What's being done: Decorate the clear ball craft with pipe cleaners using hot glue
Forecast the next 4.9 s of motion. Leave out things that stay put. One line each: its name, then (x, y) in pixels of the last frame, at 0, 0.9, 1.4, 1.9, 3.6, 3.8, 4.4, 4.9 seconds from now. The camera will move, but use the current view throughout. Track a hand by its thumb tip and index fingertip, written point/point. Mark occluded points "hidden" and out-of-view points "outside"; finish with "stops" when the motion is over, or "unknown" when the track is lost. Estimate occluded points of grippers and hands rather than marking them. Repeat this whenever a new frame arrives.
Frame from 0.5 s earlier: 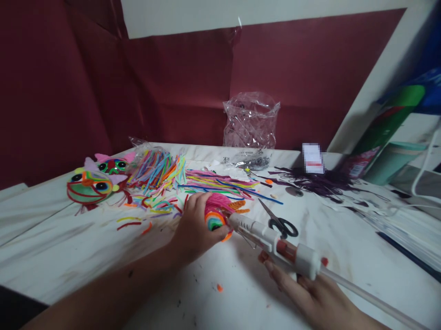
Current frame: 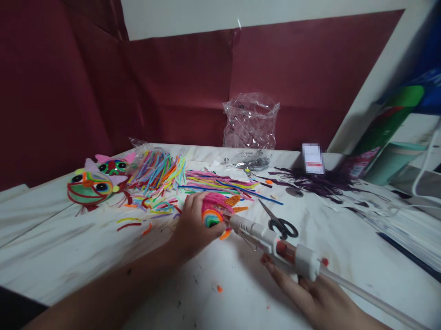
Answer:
right hand: (270, 264)/(265, 260) (265, 261)/(266, 269) (265, 261)/(265, 266) (271, 263)/(272, 273) (269, 262)/(271, 273) unknown

